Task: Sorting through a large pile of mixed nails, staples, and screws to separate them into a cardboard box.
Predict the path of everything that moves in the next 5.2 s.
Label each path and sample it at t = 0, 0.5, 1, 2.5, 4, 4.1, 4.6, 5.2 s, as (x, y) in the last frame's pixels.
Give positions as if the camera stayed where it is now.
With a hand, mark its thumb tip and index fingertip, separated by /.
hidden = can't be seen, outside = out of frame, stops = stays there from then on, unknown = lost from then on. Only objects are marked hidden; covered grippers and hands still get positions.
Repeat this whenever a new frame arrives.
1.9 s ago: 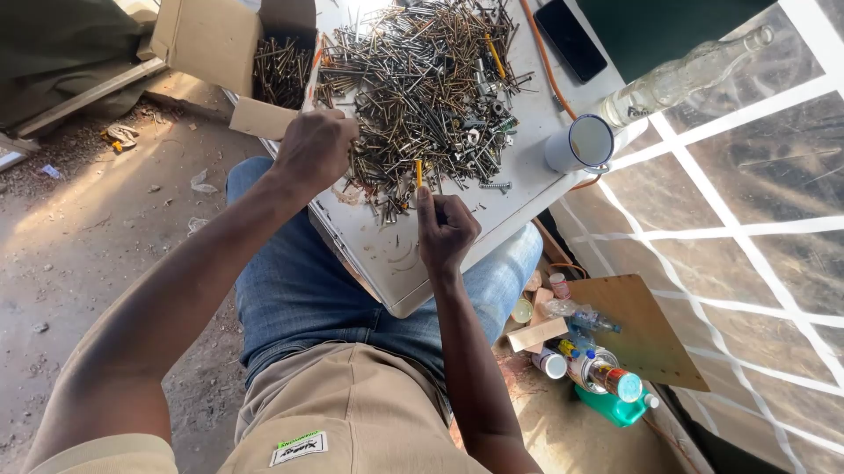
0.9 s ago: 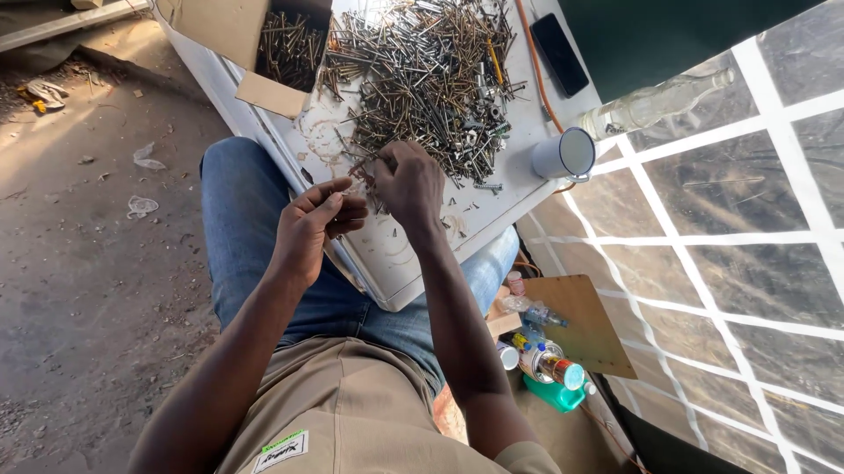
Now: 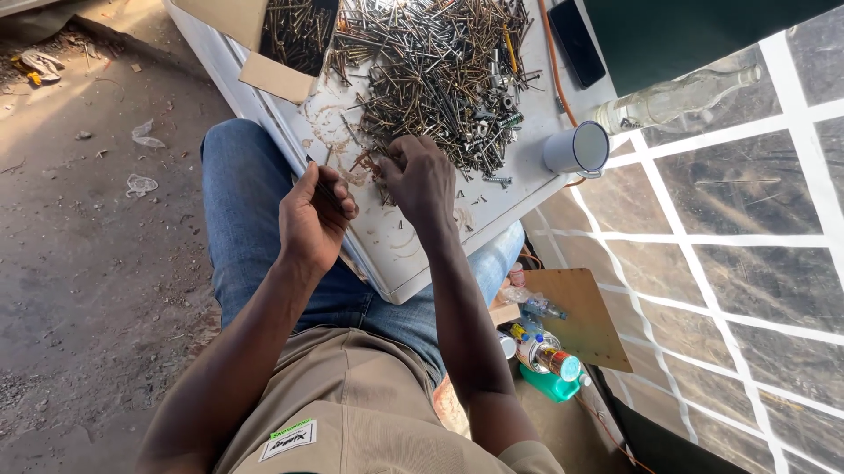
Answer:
first bunch of rusty nails: (330, 195) (313, 164) (327, 159) (349, 191) (327, 190) (326, 188) (334, 192) (370, 193)
left hand: (308, 168)/(333, 177) (296, 142)/(314, 160) (331, 160)/(321, 165) (333, 158)/(367, 152) (314, 149)/(337, 168) (314, 150)/(337, 169) (325, 152)/(346, 171) (352, 160)/(381, 167)
right hand: (384, 162)/(391, 156) (393, 158)/(394, 154) (417, 169)/(411, 163) (413, 178)/(408, 185) (393, 139)/(405, 99) (401, 141)/(406, 110) (456, 149)/(453, 143) (437, 153)/(440, 150)

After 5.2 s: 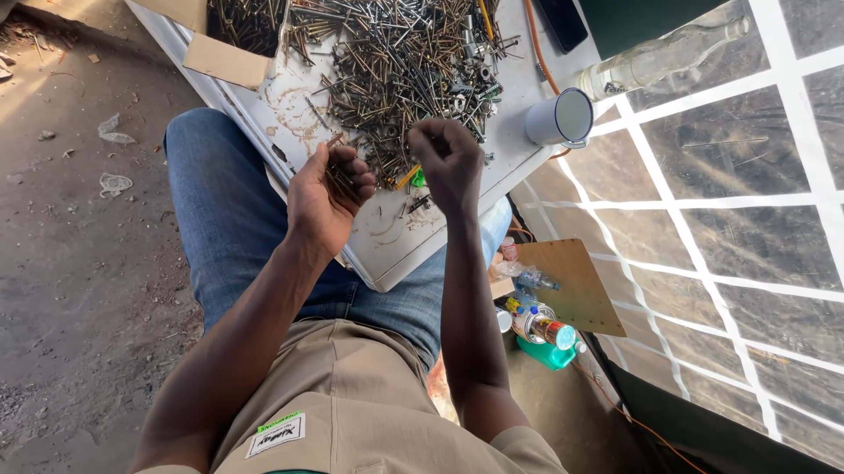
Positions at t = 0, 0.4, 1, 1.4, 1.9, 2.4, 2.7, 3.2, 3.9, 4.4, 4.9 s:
first bunch of rusty nails: (343, 183) (337, 188) (338, 184) (339, 178) (342, 180) (338, 178) (338, 174) (334, 177) (323, 180) hidden hidden
left hand: (320, 149)/(352, 155) (315, 146)/(342, 166) (315, 149)/(347, 154) (308, 147)/(346, 147) (326, 151)/(349, 145) (319, 154)/(345, 144) (320, 154)/(345, 137) (316, 155)/(342, 138) (307, 153)/(343, 144) (297, 146)/(318, 189) (307, 137)/(329, 178)
right hand: (409, 136)/(413, 132) (407, 127)/(411, 123) (412, 137)/(407, 129) (354, 187)/(355, 168) (343, 171)/(344, 151) (346, 171)/(353, 175) (348, 168)/(350, 174) (344, 164)/(344, 167) (328, 197)/(337, 192) (405, 155)/(400, 168) (391, 259)/(405, 266)

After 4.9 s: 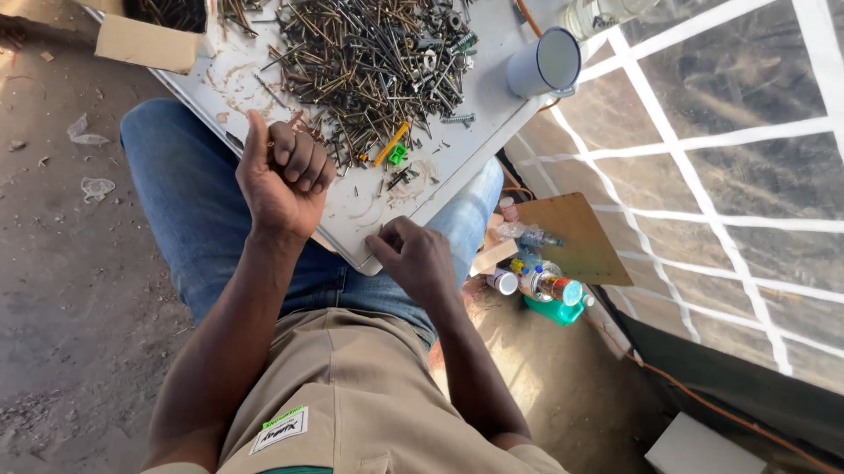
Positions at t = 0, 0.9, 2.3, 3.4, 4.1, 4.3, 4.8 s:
first bunch of rusty nails: hidden (296, 195) (309, 178) (307, 182) (309, 180) (306, 185) (315, 190)
left hand: (246, 118)/(280, 162) (276, 146)/(301, 184) (275, 143)/(315, 153) (274, 144)/(312, 162) (267, 139)/(308, 153) (279, 138)/(308, 166) (319, 154)/(307, 163)
right hand: (366, 241)/(383, 246) (387, 118)/(384, 109) (319, 151)/(325, 154) (364, 97)/(367, 90) (317, 156)/(333, 144) (339, 76)/(342, 86) (340, 71)/(339, 77)

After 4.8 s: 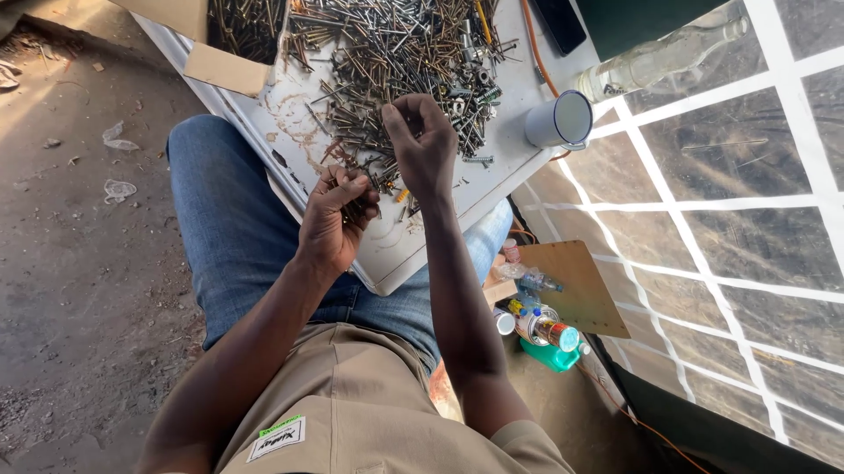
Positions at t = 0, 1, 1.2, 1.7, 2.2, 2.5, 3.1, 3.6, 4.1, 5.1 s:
first bunch of rusty nails: (352, 208) (332, 195) (321, 165) (291, 84) outside hidden hidden hidden hidden hidden
left hand: (360, 177)/(348, 183) (325, 160)/(341, 181) (288, 108)/(309, 142) outside (274, 23)/outside (269, 6)/outside (281, 21)/(277, 3) (282, 30)/outside (250, 51)/(255, 43) (402, 177)/(404, 179)
right hand: (391, 108)/(389, 113) (376, 194)/(377, 199) (366, 214)/(366, 222) (363, 222)/(370, 240) (370, 220)/(375, 238) (367, 221)/(375, 241) (371, 220)/(376, 236) (369, 221)/(375, 238) (369, 216)/(375, 233) (435, 153)/(438, 159)

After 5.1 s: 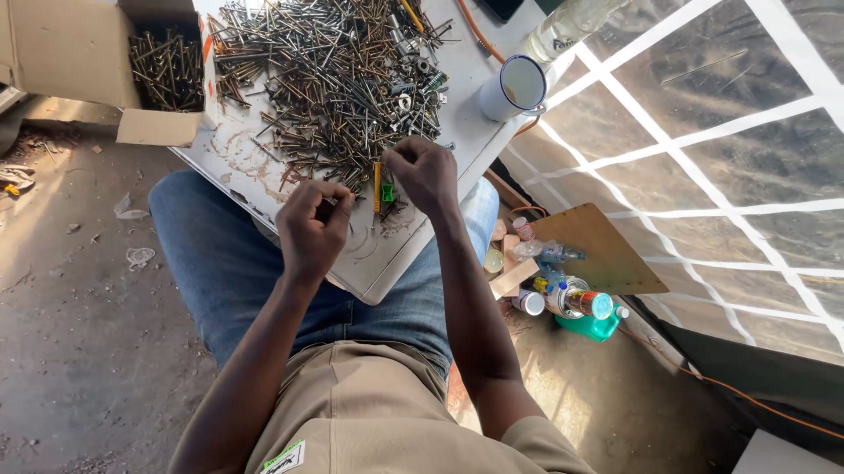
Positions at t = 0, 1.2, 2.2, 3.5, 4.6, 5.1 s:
second bunch of rusty nails: hidden (349, 178) (323, 169) (312, 175) (313, 172) (296, 199)
left hand: (345, 189)/(346, 191) (354, 180)/(346, 170) (333, 174)/(332, 170) (321, 176)/(324, 170) (320, 177)/(327, 167) (270, 179)/(295, 170)
right hand: (381, 157)/(388, 161) (347, 179)/(351, 180) (335, 186)/(327, 168) (375, 143)/(376, 142) (323, 191)/(321, 192) (358, 144)/(365, 151)

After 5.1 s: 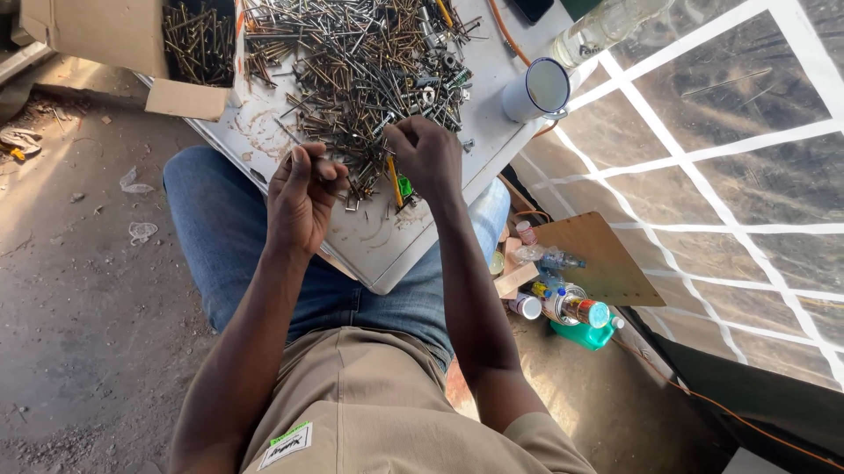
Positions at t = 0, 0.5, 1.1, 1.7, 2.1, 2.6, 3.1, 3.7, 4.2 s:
second bunch of rusty nails: (320, 178) (316, 192) (321, 178) (302, 194) (308, 184) (288, 195) (291, 193) (296, 201) (301, 207)
left hand: (297, 155)/(321, 149) (300, 167)/(324, 177) (289, 153)/(326, 164) (275, 160)/(302, 185) (281, 161)/(321, 157) (259, 166)/(292, 182) (256, 169)/(290, 155) (220, 180)/(244, 218) (277, 162)/(299, 200)
right hand: (386, 128)/(392, 136) (378, 139)/(382, 141) (328, 160)/(327, 161) (391, 162)/(392, 163) (356, 167)/(363, 164) (369, 147)/(371, 144) (308, 175)/(310, 168) (356, 166)/(359, 163) (386, 103)/(401, 91)

